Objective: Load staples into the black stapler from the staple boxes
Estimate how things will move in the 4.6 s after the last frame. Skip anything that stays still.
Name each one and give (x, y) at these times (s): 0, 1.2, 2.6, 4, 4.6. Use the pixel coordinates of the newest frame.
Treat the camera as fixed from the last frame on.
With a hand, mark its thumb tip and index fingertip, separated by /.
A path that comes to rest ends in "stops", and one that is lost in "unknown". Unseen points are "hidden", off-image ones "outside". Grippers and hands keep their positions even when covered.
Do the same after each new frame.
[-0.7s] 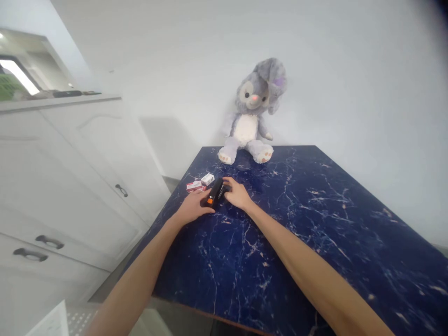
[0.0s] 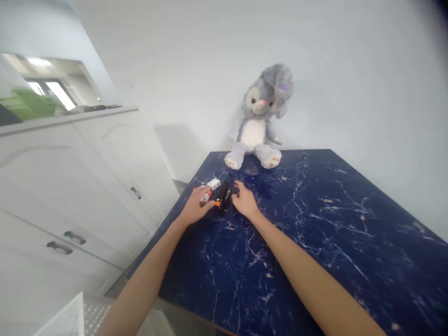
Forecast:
left hand: (213, 201)/(212, 187) (209, 194)/(212, 196) (207, 200)/(210, 197) (203, 192)/(208, 189) (211, 195)/(214, 189)
right hand: (235, 195)/(233, 181) (236, 189)/(231, 190) (230, 198)/(226, 186) (221, 201)/(214, 189) (223, 197)/(216, 192)

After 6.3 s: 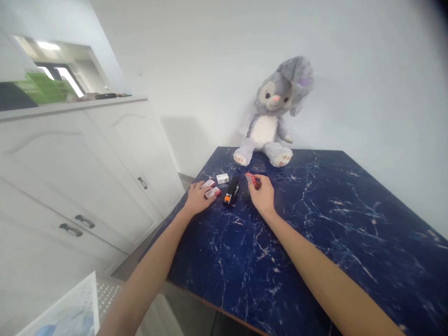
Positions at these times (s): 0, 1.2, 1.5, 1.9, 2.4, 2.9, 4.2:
black stapler with orange button: (232, 190) (232, 190) (241, 199) (258, 223) (263, 217) (272, 211) (280, 208)
red and white staple box: (252, 179) (246, 194) (251, 201) (269, 226) (277, 239) (277, 239) (286, 225)
red and white staple box: (212, 192) (239, 210) (240, 214) (254, 241) (255, 245) stops
small white staple box: (223, 178) (226, 177) (244, 187) (264, 205) (256, 205) (260, 202) (260, 202)
left hand: (215, 196)/(213, 188) (228, 187)/(228, 177) (238, 193)/(244, 189) (259, 210)/(267, 207) (250, 198)/(257, 201) (256, 215)/(254, 210) (265, 224)/(275, 211)
right hand: (251, 183)/(251, 178) (265, 192)/(260, 188) (261, 201)/(251, 188) (274, 226)/(264, 216) (273, 224)/(280, 224) (283, 223)/(291, 223) (300, 237)/(297, 219)

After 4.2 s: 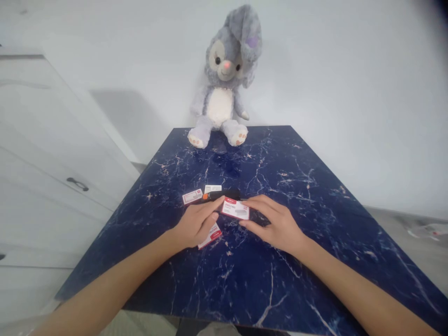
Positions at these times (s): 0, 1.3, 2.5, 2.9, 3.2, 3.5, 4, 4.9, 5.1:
red and white staple box: (236, 209) (216, 204) (220, 199) (224, 205) (227, 207) (229, 211) (231, 225) (235, 229) (235, 229)
silver strip of staples: hidden (238, 208) (273, 184) hidden hidden hidden hidden hidden (278, 188)
left hand: (213, 214)/(223, 198) (207, 198)/(212, 197) (211, 198)/(213, 194) (214, 202)/(217, 199) (213, 202)/(219, 199) (222, 213)/(221, 205) (226, 224)/(228, 217) (219, 216)/(224, 207) (209, 201)/(212, 194)
right hand: (246, 221)/(242, 204) (247, 218)/(243, 205) (272, 186)/(269, 188) (262, 194)/(258, 203) (257, 197)/(252, 205) (258, 199)/(249, 204) (258, 200)/(251, 202) (275, 186)/(279, 186) (277, 184)/(282, 183)

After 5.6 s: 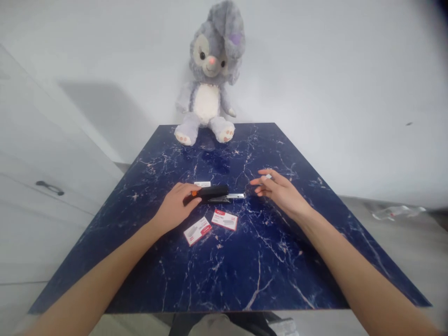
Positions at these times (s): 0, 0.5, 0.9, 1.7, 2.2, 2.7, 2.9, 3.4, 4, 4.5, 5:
black stapler with orange button: (211, 192) (217, 203) (212, 204) (215, 202) (213, 203) (213, 202) (213, 202) (213, 202) (218, 196) (221, 200) (226, 198)
red and white staple box: (225, 219) (225, 219) (225, 219) (225, 219) (225, 219) (225, 219) (225, 219) (225, 219) (225, 219) (233, 234) (234, 235)
red and white staple box: (197, 231) (197, 231) (197, 231) (197, 231) (197, 231) (197, 231) (197, 231) (197, 231) (197, 231) (200, 233) (209, 212)
silver strip of staples: (266, 177) (246, 193) (241, 204) (241, 207) (239, 206) (236, 205) hidden hidden hidden hidden hidden
left hand: (198, 198)/(200, 190) (201, 207)/(206, 198) (199, 208)/(204, 198) (199, 212)/(204, 198) (200, 212)/(203, 198) (202, 212)/(205, 197) (202, 213)/(205, 198) (202, 214)/(205, 192) (212, 214)/(209, 192) (192, 245)/(209, 222) (211, 215)/(213, 201)
right hand: (260, 176)/(259, 175) (242, 197)/(243, 194) (239, 208)/(239, 206) (251, 201)/(251, 205) (251, 201)/(250, 205) (245, 202)/(245, 206) (243, 200)/(241, 203) (238, 201)/(235, 206) (239, 195)/(234, 189) (234, 229)/(238, 222) (247, 261)/(228, 225)

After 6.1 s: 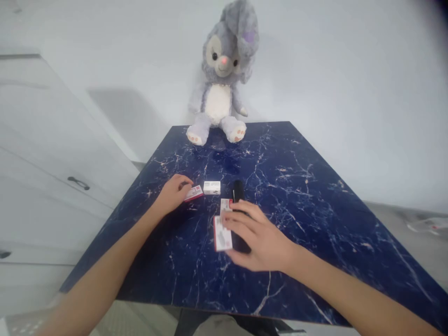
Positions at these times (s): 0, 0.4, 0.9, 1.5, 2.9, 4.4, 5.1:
black stapler with orange button: (238, 192) (238, 192) (238, 204) (238, 203) (239, 204) (239, 202) (282, 184)
red and white staple box: (223, 233) (224, 210) (225, 211) hidden hidden hidden hidden
red and white staple box: (193, 193) (194, 199) (213, 203) (225, 209) (225, 209) (225, 208) (269, 187)
small white staple box: (212, 188) (212, 188) (212, 188) (217, 186) (212, 186) (222, 189) (265, 173)
left hand: (192, 186)/(194, 186) (197, 213)/(204, 190) (217, 215)/(219, 195) (205, 194)/(215, 184) (212, 189)/(219, 177) (214, 192)/(220, 178) (274, 205)/(274, 172)
right hand: (231, 248)/(221, 225) (234, 219)/(229, 201) (245, 199)/(242, 187) (246, 201)/(240, 187) (244, 200)/(240, 197) (245, 201)/(243, 205) (286, 178)/(279, 180)

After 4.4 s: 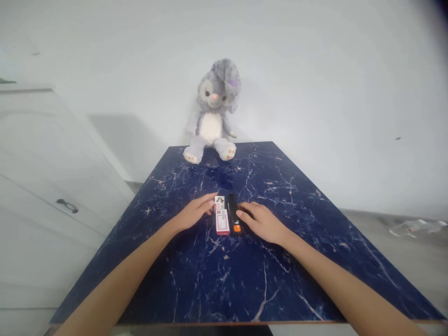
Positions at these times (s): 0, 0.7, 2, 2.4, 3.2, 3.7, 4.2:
black stapler with orange button: (234, 213) (269, 196) (301, 184) (301, 184) (193, 185) (181, 190) (181, 190)
red and white staple box: (222, 220) (259, 199) (290, 187) (293, 190) (183, 186) (175, 183) (177, 182)
small white staple box: (219, 203) (255, 187) (286, 178) (285, 179) (194, 177) stops
left hand: (212, 205)/(216, 193) (265, 215)/(262, 186) (200, 195)/(200, 189) (200, 196)/(200, 187) (181, 199)/(176, 186) (173, 197)/(169, 192) (172, 201)/(169, 196)
right hand: (239, 212)/(238, 216) (272, 190)/(267, 193) (288, 196)/(299, 174) (303, 183)/(302, 183) (191, 185)/(198, 180) (197, 191)/(192, 181) (193, 190)/(190, 183)

